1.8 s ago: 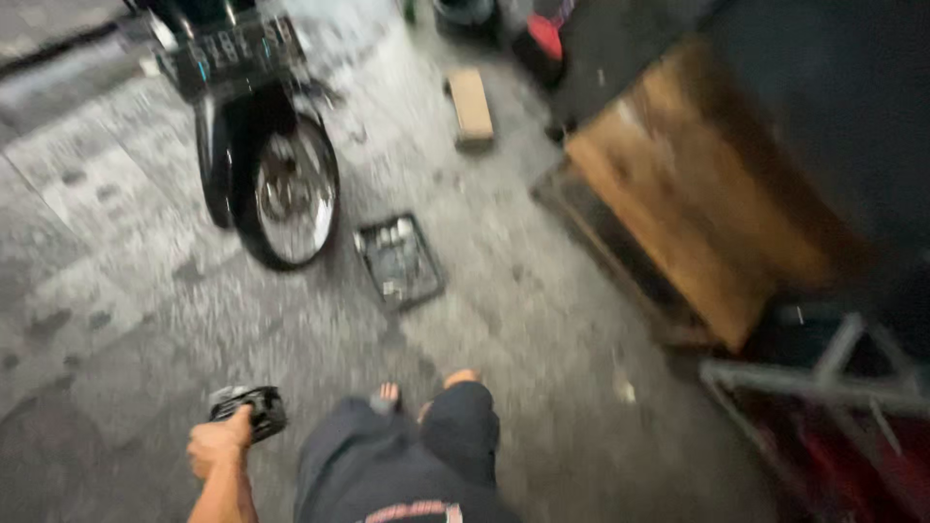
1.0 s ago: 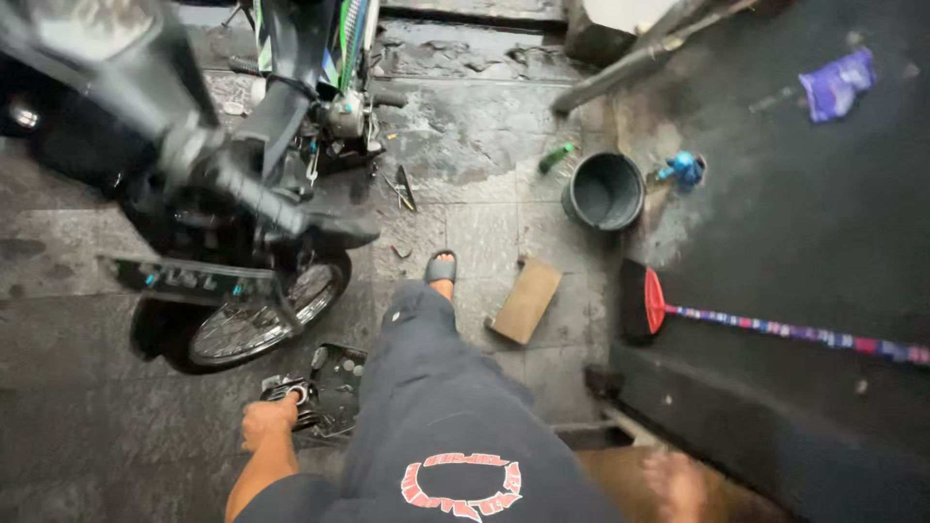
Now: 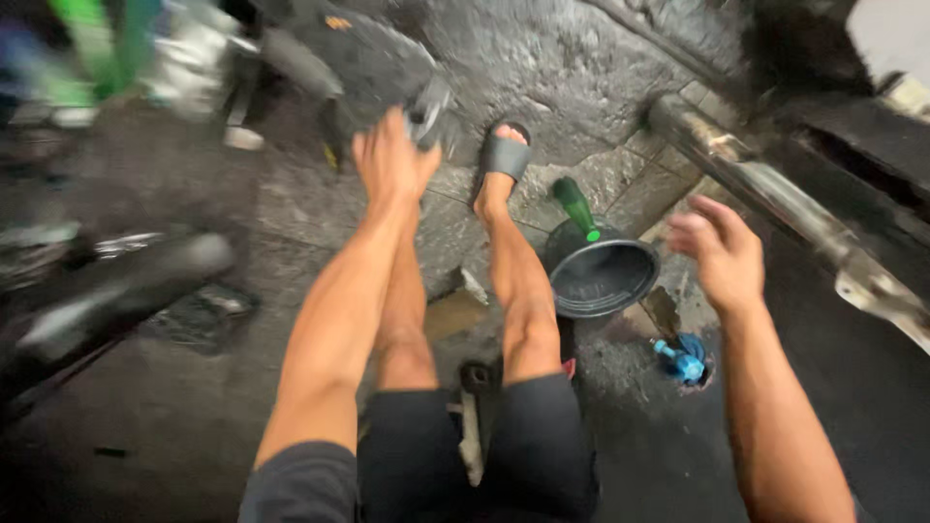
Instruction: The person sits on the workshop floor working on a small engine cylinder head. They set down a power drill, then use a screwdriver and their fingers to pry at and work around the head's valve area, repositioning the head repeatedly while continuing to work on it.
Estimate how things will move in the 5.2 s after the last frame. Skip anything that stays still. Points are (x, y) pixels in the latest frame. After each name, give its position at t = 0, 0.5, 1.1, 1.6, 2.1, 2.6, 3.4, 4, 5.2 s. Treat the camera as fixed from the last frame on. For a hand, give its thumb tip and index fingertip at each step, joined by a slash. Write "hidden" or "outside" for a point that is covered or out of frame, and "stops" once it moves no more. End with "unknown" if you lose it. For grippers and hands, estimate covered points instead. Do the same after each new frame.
finned metal engine cylinder head: (414, 119) (483, 31) (466, 51) stops
yellow and black screwdriver: (328, 148) (328, 148) (328, 148) (329, 173) (319, 151) (390, 146) (539, 68) (512, 58) (505, 39)
left hand: (453, 123)/(408, 81) (523, 45)/outside (480, 96)/(456, 34) (334, 166)/(327, 164) (326, 130)/(313, 132) (379, 141)/(375, 139) (476, 122)/(445, 67) (476, 112)/(444, 61) (480, 102)/(445, 53)
right hand: (676, 192)/(676, 168) (523, 65)/(529, 39) (490, 104)/(499, 72) (491, 89)/(504, 50) (489, 76)/(500, 42) (459, 175)/(460, 134) (598, 110)/(587, 105) (564, 84)/(545, 114) (543, 74)/(537, 101)

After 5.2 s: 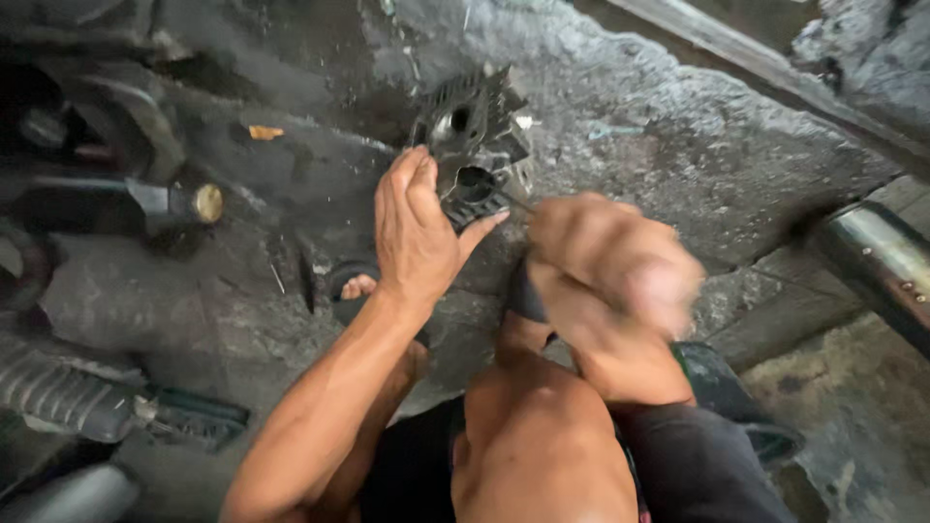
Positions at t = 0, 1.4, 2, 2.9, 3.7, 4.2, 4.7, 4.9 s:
right hand: (624, 281)/(605, 296) (628, 213)/(595, 251) (606, 200)/(581, 242) (659, 259)/(642, 275) (704, 203)/(634, 254) (661, 176)/(622, 229) (667, 176)/(631, 225) (650, 186)/(617, 230)

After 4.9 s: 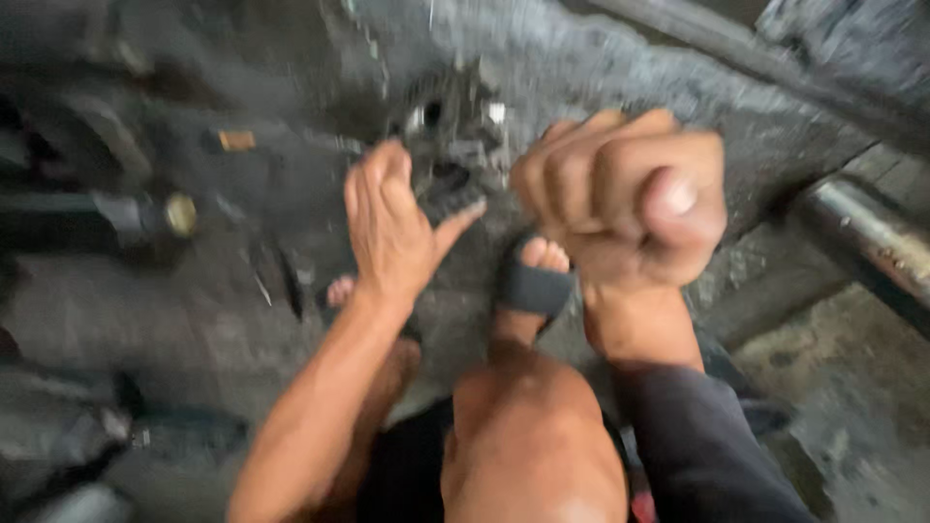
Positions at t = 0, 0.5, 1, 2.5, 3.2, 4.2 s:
finned metal engine cylinder head: (449, 141) (443, 144) (443, 137) (448, 144) (445, 144) (458, 107)
left hand: (476, 207)/(404, 149) (473, 206)/(404, 149) (471, 205)/(404, 150) (472, 204)/(403, 151) (479, 198)/(396, 146) (508, 133)/(409, 72)
right hand: (612, 164)/(589, 213) (575, 198)/(561, 232) (573, 210)/(566, 228) (611, 224)/(580, 248) (641, 245)/(594, 264) (582, 190)/(536, 256)

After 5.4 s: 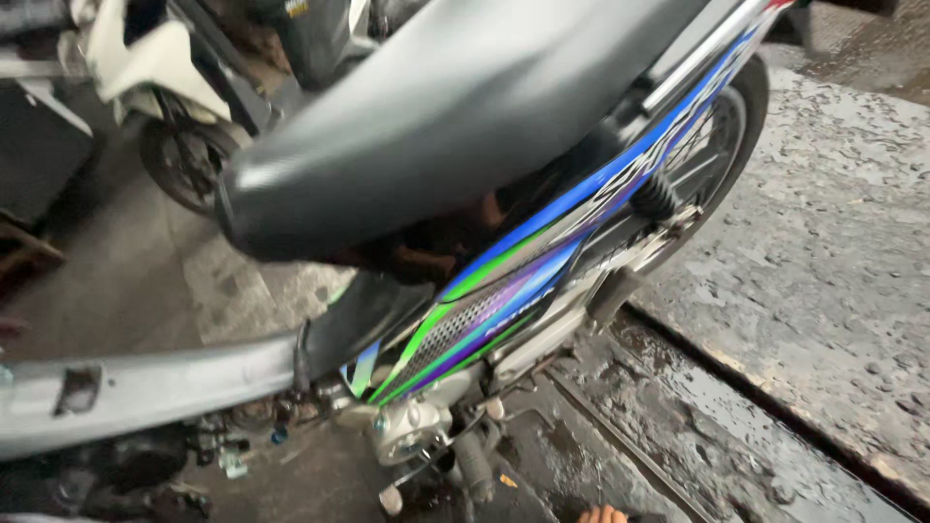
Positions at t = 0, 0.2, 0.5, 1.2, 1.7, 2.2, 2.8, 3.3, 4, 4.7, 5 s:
left hand: outside/(628, 495) outside/(630, 490) outside/(623, 483) outside outside outside outside outside outside stops
right hand: (629, 505)/(637, 515) (639, 479)/(645, 486) outside outside outside outside outside outside outside outside outside

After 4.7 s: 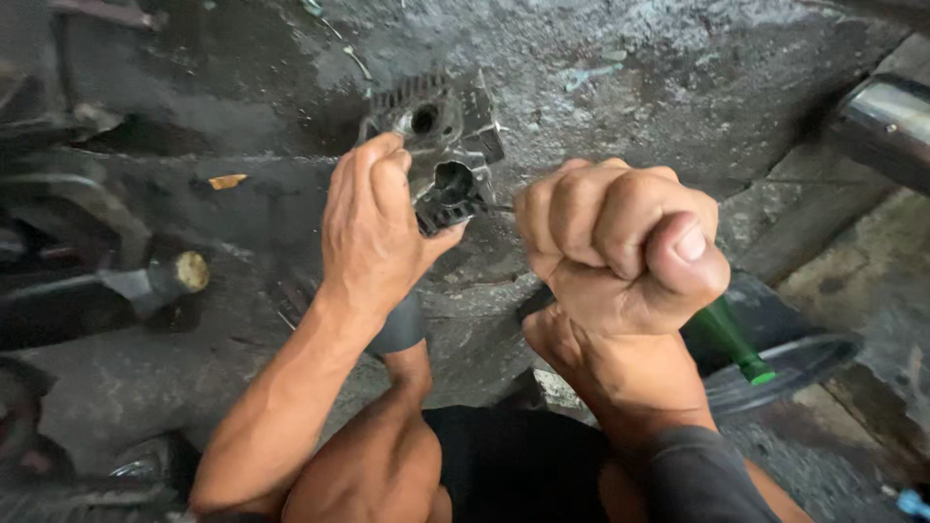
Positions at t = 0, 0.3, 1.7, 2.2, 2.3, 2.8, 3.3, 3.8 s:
finned metal engine cylinder head: (433, 151) (433, 152) (446, 141) stops
yellow and black screwdriver: (511, 209) (496, 192) (665, 232) (537, 167) (538, 164) (634, 156) (623, 154) (619, 187)
left hand: (457, 223)/(410, 158) (459, 223)/(410, 158) (478, 211)/(424, 142) (477, 208)/(422, 140) (477, 206)/(422, 142) (482, 206)/(428, 143) stops
right hand: (691, 243)/(631, 274) (665, 238)/(616, 265) (712, 265)/(627, 233) (765, 203)/(646, 233) (760, 189)/(655, 226) (913, 145)/(791, 188) (901, 148)/(768, 190) (894, 214)/(681, 172)

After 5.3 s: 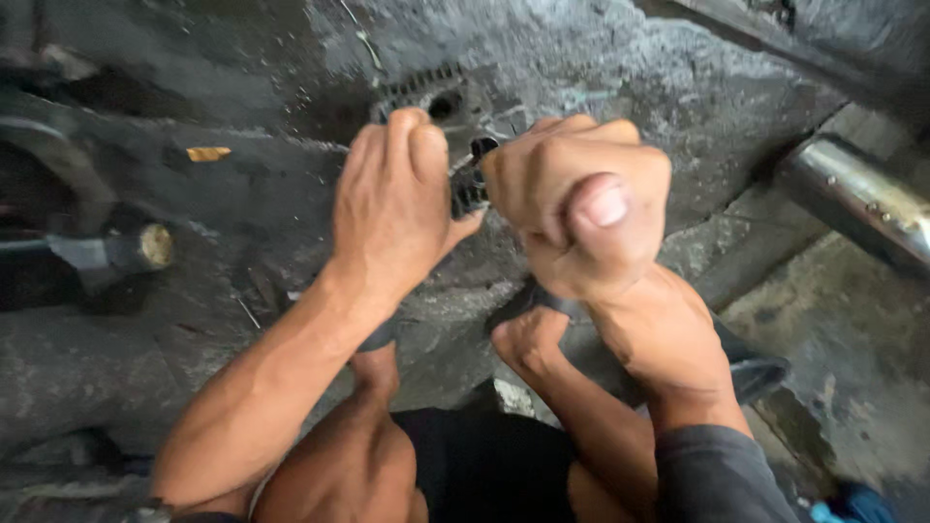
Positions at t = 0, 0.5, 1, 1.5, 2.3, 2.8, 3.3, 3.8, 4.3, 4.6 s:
yellow and black screwdriver: hidden (534, 199) (517, 178) (529, 191) (612, 207) (509, 180) hidden hidden hidden hidden
right hand: (659, 234)/(589, 280) (722, 212)/(631, 271) (645, 192)/(599, 237) (674, 234)/(619, 258) (880, 262)/(723, 283) (683, 273)/(604, 278) (700, 110)/(606, 207) (677, 69)/(579, 179) (664, 90)/(580, 174) (662, 99)/(589, 189)

